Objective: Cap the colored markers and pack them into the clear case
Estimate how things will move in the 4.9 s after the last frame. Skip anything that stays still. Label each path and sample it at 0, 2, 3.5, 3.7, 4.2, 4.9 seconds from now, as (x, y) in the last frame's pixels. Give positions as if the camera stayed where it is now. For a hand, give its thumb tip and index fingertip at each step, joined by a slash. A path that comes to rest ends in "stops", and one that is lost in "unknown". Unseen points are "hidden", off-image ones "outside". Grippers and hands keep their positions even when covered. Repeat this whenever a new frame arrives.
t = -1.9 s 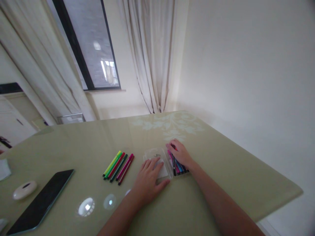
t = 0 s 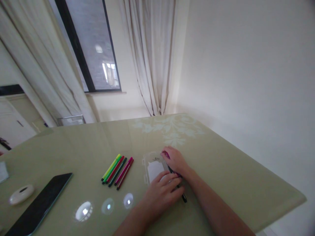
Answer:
clear plastic case: (158, 167) (158, 167) (163, 168) (165, 169) (166, 172) (166, 172)
orange marker: hidden (183, 171) (183, 171) (183, 171) (182, 167) (180, 163)
dark purple marker: hidden (176, 161) (179, 168) (181, 170) (159, 168) (141, 170)
light blue marker: (181, 173) (181, 173) (176, 168) (178, 170) (158, 165) (140, 168)
pink marker: (167, 156) (139, 164) (124, 171) stops
black marker: (177, 184) (137, 162) (120, 169) stops
left hand: (179, 192)/(183, 189) (135, 166)/(132, 163) (164, 183)/(159, 167) (164, 184)/(159, 167) (158, 174)/(157, 158) (144, 166)/(144, 160)
right hand: (162, 153)/(162, 155) (216, 198)/(194, 200) (169, 150)/(169, 151) (169, 147)/(171, 151) (158, 149)/(162, 159) (172, 144)/(175, 153)

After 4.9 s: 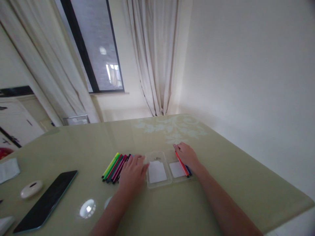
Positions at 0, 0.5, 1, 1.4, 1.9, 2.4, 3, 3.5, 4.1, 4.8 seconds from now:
clear plastic case: (167, 169) (166, 168) (168, 168) (168, 174) (167, 168) (167, 168) (182, 161) (187, 160) stops
dark blue marker: (188, 170) (188, 170) (191, 169) (162, 168) (140, 160) (138, 164) (129, 162) (133, 165) (143, 163) (134, 184)
orange marker: (182, 164) (184, 169) (185, 166) (161, 165) (138, 159) (135, 164) (126, 162) (125, 163) (123, 166) (123, 166)
dark purple marker: (143, 170) (131, 171) (131, 171) (131, 171) (135, 158) hidden hidden hidden (121, 168) (121, 168)
light blue marker: (142, 167) (129, 169) (129, 169) (129, 169) (133, 158) (132, 160) (125, 159) (123, 161) (117, 165) (117, 165)
lime yellow marker: (110, 165) (110, 165) (110, 165) (110, 165) (110, 165) (110, 165) (103, 163) stops
dark blue marker cap: hidden hidden hidden hidden hidden hidden hidden (139, 160) (148, 157) (158, 154)
left hand: (146, 166)/(146, 159) (164, 186)/(161, 168) (165, 187)/(161, 169) (162, 175)/(160, 160) (133, 168)/(135, 164) (138, 165)/(127, 156) (130, 162)/(123, 153) (136, 162)/(133, 160) (145, 162)/(145, 164) (141, 171)/(139, 171)
right hand: (174, 145)/(177, 154) (172, 147)/(177, 154) (174, 141)/(184, 150) (161, 148)/(165, 158) (161, 155)/(162, 154) (162, 158)/(162, 155) (180, 151)/(175, 148) (185, 148)/(181, 144) (148, 160)/(144, 161) (159, 154)/(158, 155)

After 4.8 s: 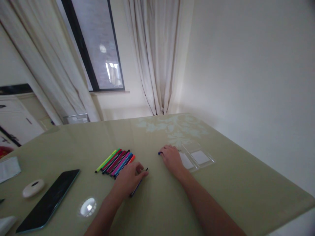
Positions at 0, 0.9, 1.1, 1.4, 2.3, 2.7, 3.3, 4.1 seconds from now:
orange marker: (132, 159) (147, 162) (147, 162) (142, 161) (143, 180) stops
dark purple marker: (125, 165) (125, 165) (125, 165) (126, 163) (130, 157) (135, 161) (145, 164) (141, 178)
light blue marker: (123, 165) (123, 165) (123, 165) (123, 165) (123, 165) (123, 165) (123, 165) (126, 158)
orange marker cap: (133, 158) (147, 156) (150, 156) (154, 155) hidden hidden hidden (160, 156)
left hand: (144, 170)/(142, 170) (146, 163)/(147, 165) (146, 163)/(148, 164) (143, 160)/(143, 159) (139, 166)/(136, 169) (132, 163)/(131, 164) (149, 167)/(144, 166) (127, 159)/(125, 159)
right hand: (162, 153)/(160, 154) (148, 160)/(144, 161) (148, 160)/(145, 161) (153, 154)/(152, 155) (160, 155)/(159, 157) (158, 155)/(157, 154) (147, 164)/(143, 165) (162, 158)/(162, 159)

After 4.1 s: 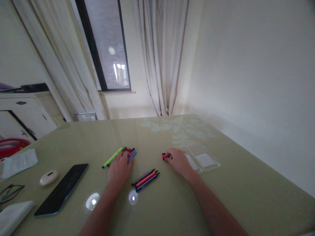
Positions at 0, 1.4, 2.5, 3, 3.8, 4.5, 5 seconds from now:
light blue marker: (132, 156) (146, 170) (144, 174) stops
pink marker: (127, 161) (127, 161) (151, 159) (151, 160) (146, 160) (141, 172) (141, 172)
black marker: (125, 160) (125, 160) (125, 160) (125, 160) (125, 160) (130, 154) (142, 155)
light blue marker cap: (135, 153) (166, 153) hidden hidden (163, 156) stops
pink marker cap: hidden (133, 153) (154, 157) (154, 160) (154, 157) (168, 158) hidden
left hand: (132, 158)/(130, 157) (145, 161)/(142, 165) (150, 161)/(150, 162) (152, 163)/(152, 163) (151, 162)/(149, 160) (129, 157)/(128, 156) (138, 157)/(137, 158)
right hand: (166, 159)/(166, 159) (166, 154)/(163, 154) (154, 161)/(155, 158) (153, 161)/(150, 161) (157, 156)/(153, 157) (166, 162)/(168, 162) (162, 156)/(163, 153)

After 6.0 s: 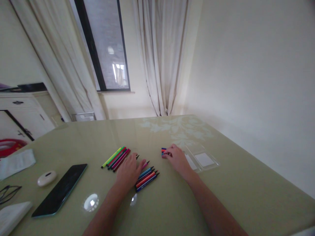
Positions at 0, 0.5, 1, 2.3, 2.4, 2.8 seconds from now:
black marker: (137, 158) (140, 170) stops
brown marker: (122, 161) (126, 155) (150, 160) (136, 170) stops
magenta marker: (121, 159) (121, 159) (121, 159) (125, 154) (124, 154) (133, 154)
left hand: (143, 159)/(139, 157) (125, 157)/(123, 158) (149, 161)/(150, 161) (123, 156)/(122, 156) (123, 157)/(121, 157) (132, 156)/(131, 157)
right hand: (164, 155)/(162, 155) (166, 156)/(164, 158) (154, 159)/(151, 159) (166, 160)/(165, 159) (167, 160)/(166, 159) (162, 156)/(161, 153)

